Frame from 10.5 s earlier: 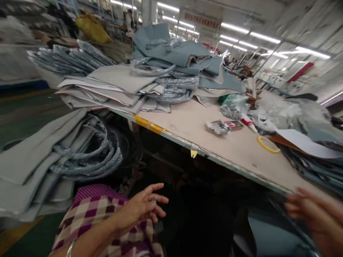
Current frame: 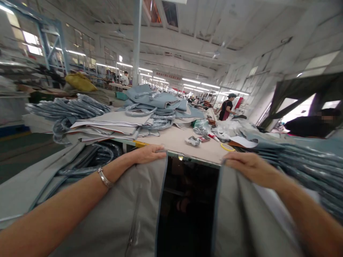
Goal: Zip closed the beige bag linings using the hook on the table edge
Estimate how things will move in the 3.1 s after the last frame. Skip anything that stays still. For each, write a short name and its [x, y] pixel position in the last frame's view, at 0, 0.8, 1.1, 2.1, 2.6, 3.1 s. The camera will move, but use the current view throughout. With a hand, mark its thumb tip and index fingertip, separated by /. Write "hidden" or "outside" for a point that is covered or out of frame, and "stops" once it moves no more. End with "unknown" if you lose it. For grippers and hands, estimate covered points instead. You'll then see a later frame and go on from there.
beige bag lining panel with zip pocket: [126, 211] [153, 186] [161, 175] [164, 173] stops
plain beige bag lining panel: [249, 218] [205, 188] [199, 179] [193, 175] stops
left hand: [168, 152]/[167, 156] [178, 168]/[174, 172] [180, 156]/[174, 162] [181, 159]/[177, 163] stops
right hand: [217, 162]/[214, 161] [193, 167]/[193, 173] [188, 160]/[193, 168] [185, 160]/[189, 167] [184, 159]/[188, 165] [184, 158]/[187, 165]

